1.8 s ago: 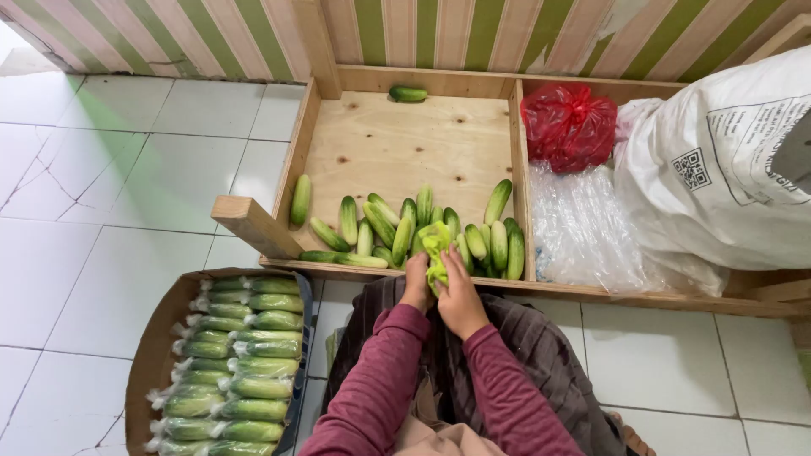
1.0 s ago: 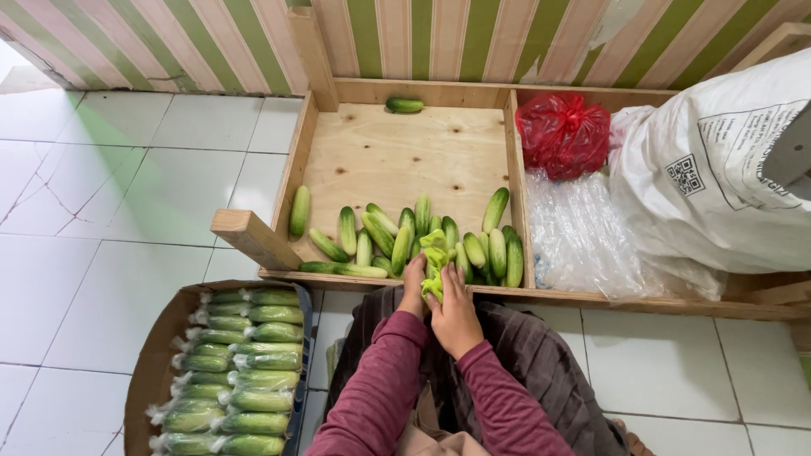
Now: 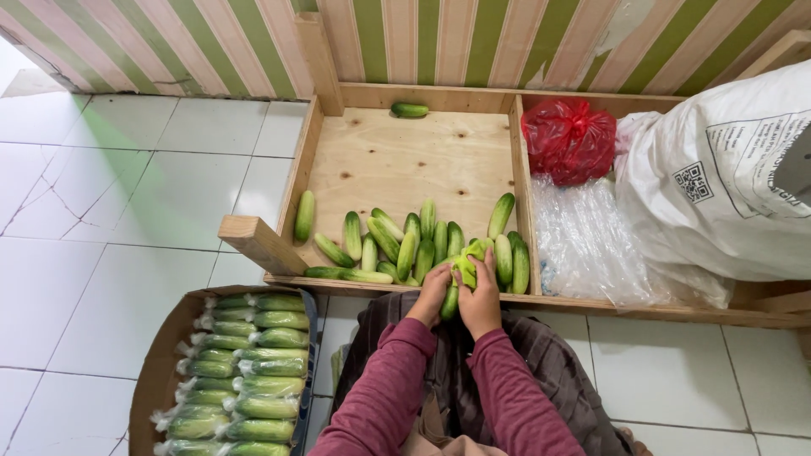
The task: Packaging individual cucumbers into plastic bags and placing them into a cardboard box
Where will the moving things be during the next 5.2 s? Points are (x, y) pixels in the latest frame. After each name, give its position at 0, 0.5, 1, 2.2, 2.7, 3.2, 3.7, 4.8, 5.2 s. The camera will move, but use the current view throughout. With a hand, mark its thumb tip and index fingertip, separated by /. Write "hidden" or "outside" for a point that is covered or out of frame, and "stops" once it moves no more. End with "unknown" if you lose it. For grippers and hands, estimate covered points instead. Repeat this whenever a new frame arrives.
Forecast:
pale green cucumber: (452, 291) (445, 269) (443, 269) (450, 281) (447, 275) (450, 291) (441, 271) (451, 283) (449, 276)
lime green cloth: (468, 262) (448, 283) (448, 282) (456, 272) (447, 285) (461, 272) (441, 290) (449, 283) (446, 285)
left hand: (456, 262)/(460, 264) (439, 252)/(445, 255) (437, 252)/(446, 258) (450, 253)/(455, 260) (442, 254)/(448, 263) (455, 256)/(461, 260) (432, 251)/(435, 258) (452, 254)/(458, 266) (449, 253)/(457, 262)
right hand: (455, 271)/(468, 256) (437, 296)/(449, 271) (445, 297)/(450, 270) (448, 289)/(457, 263) (448, 305)/(451, 275) (451, 285)/(467, 261) (440, 307)/(449, 278) (453, 299)/(458, 271) (441, 294)/(455, 268)

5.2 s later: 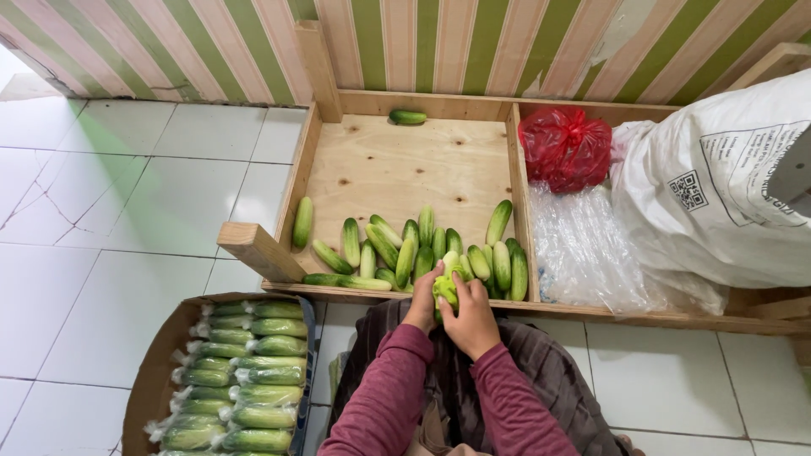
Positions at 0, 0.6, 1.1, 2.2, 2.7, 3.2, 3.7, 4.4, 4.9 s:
pale green cucumber: (447, 281) (452, 299) (444, 276) (453, 281) (446, 276) (453, 294) (448, 276) (451, 290) (444, 276)
lime green cloth: (445, 290) (463, 273) (440, 296) (447, 290) (442, 295) (459, 281) (442, 297) (455, 285) (444, 291)
right hand: (440, 300)/(454, 274) (474, 291)/(472, 264) (454, 315)/(444, 286) (463, 308)/(451, 284) (459, 311)/(446, 287) (472, 298)/(463, 274) (457, 313)/(448, 288) (464, 295)/(461, 275) (459, 305)/(447, 282)

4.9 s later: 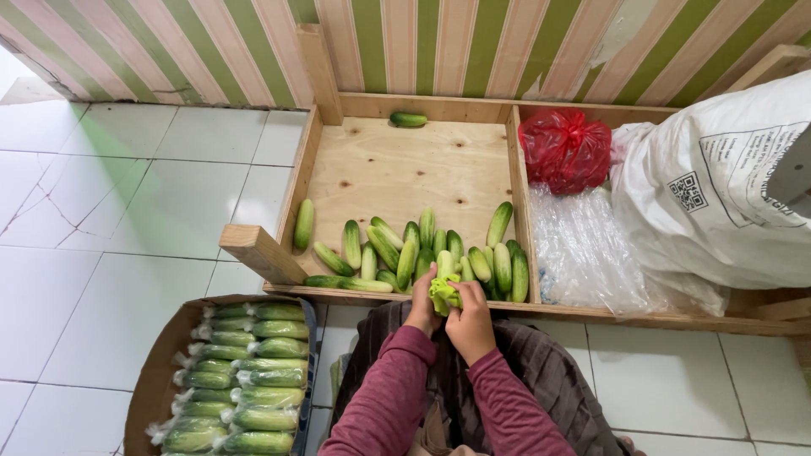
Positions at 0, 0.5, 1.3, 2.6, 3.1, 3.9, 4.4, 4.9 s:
pale green cucumber: (444, 277) (441, 276) (442, 276) (458, 299) (460, 300) (456, 287) (506, 304) (601, 348)
lime green cloth: (444, 293) (440, 297) (440, 298) (474, 272) (477, 271) (476, 290) (473, 307) (473, 307)
left hand: (435, 261)/(450, 269) (433, 263)/(452, 270) (434, 266)/(443, 269) (462, 271)/(463, 279) (468, 274)/(469, 280) (447, 264)/(451, 267) (482, 276)/(486, 287) (587, 277)/(585, 276)
right hand: (459, 306)/(447, 284) (451, 308)/(444, 289) (452, 308)/(444, 289) (481, 285)/(490, 255) (488, 286)/(485, 260) (483, 299)/(474, 277) (495, 320)/(507, 307) (594, 354)/(581, 354)

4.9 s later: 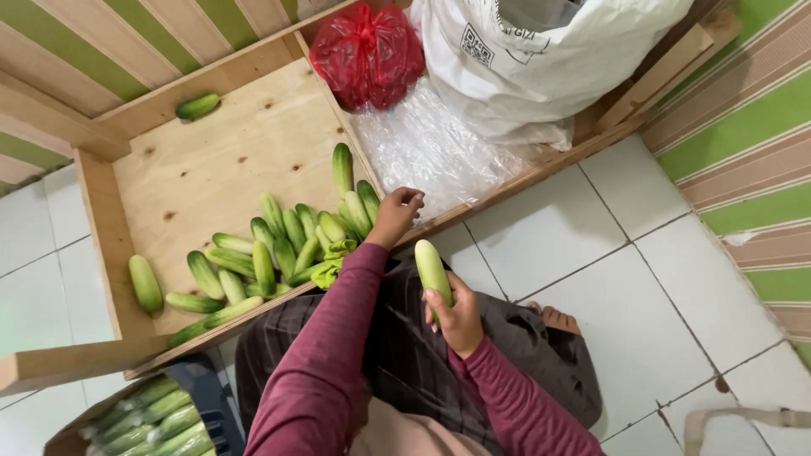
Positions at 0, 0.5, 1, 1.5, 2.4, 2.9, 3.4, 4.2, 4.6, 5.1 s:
pale green cucumber: (433, 275) (439, 250) (441, 248) (433, 262) (289, 319) (289, 331) (301, 329) (265, 345) (280, 332) (270, 340)
small clear plastic bag: hidden hidden (437, 144) (370, 208) (274, 294) (290, 294) (298, 300) (297, 313) (294, 323) (278, 338)
left hand: (421, 195)/(422, 195) (454, 159)/(445, 143) (454, 163)/(435, 139) (378, 193)/(360, 183) (293, 312)/(246, 297) (300, 313)/(262, 300) (308, 314)/(272, 299) (308, 319)/(280, 305) (312, 323)/(288, 311) (308, 336)/(286, 328)
right hand: (425, 288)/(422, 289) (432, 262)/(430, 261) (436, 258)/(432, 258) (427, 271)/(427, 271) (292, 342)/(298, 304) (291, 354)/(291, 314) (309, 357)/(302, 311) (272, 360)/(267, 324) (258, 370)/(239, 335) (261, 377)/(252, 311)

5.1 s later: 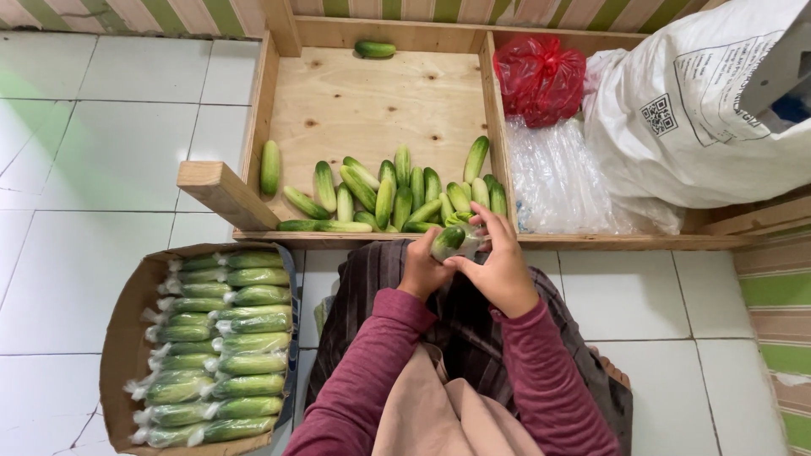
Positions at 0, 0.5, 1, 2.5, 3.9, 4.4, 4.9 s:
pale green cucumber: (449, 241) (451, 243) (422, 222) (454, 248) (430, 231) (424, 215) (429, 220)
small clear plastic bag: (456, 242) (461, 240) (421, 200) (477, 227) (426, 208) (422, 196) (426, 200)
left hand: (461, 256)/(451, 240) (480, 253)/(462, 232) (457, 233)/(440, 227) (477, 250)/(465, 244) (430, 212)/(430, 222) (405, 210)/(438, 217) (427, 218)/(435, 212)
right hand: (447, 262)/(472, 205) (456, 231)/(468, 236) (453, 247)/(483, 205) (525, 175)/(520, 176) (451, 242)/(457, 232) (430, 253)/(434, 239) (432, 253)/(443, 234)

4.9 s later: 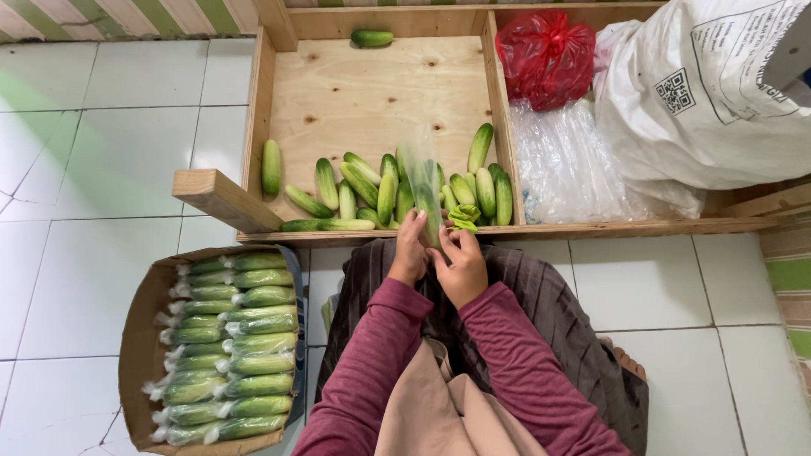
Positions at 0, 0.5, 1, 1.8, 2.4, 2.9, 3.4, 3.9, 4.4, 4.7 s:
pale green cucumber: (426, 213) (430, 213) (421, 243) (452, 300) (466, 276) (480, 252) (466, 205) (456, 213) (461, 215) hidden
small clear plastic bag: (422, 193) (422, 192) (412, 222) (475, 258) (474, 215) (479, 239) (460, 201) (450, 210) (426, 205) (443, 206)
left hand: (424, 212)/(432, 205) (426, 208)/(431, 201) (403, 193)/(421, 200) (490, 251)/(480, 280) (466, 226)/(459, 216) (476, 216)/(472, 214) (456, 192)/(450, 190) (430, 196)/(425, 198) (423, 206)/(422, 206) (444, 208)/(441, 205)
right hand: (429, 248)/(439, 227) (438, 250)/(450, 226) (431, 267)/(433, 244) (483, 217)/(484, 216) (501, 204)/(497, 204) (490, 201)/(496, 189) (435, 212)/(434, 204) (423, 222)/(427, 220) (434, 216)/(429, 217) (454, 205)/(450, 207)

